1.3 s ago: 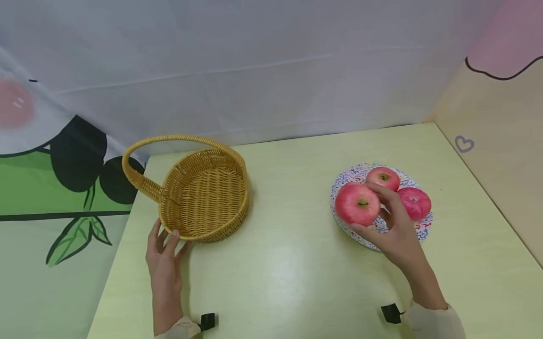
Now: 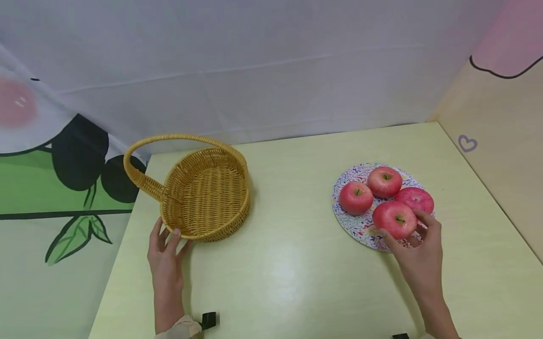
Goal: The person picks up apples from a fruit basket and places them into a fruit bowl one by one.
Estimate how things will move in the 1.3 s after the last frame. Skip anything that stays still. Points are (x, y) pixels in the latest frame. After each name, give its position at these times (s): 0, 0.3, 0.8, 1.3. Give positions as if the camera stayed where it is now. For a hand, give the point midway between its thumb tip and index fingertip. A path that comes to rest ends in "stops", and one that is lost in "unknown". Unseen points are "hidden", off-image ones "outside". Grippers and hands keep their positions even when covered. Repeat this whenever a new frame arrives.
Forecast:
red apple: (395, 219) (388, 224) (384, 224) (384, 222)
right hand: (389, 220) (382, 222) (377, 222) (377, 219)

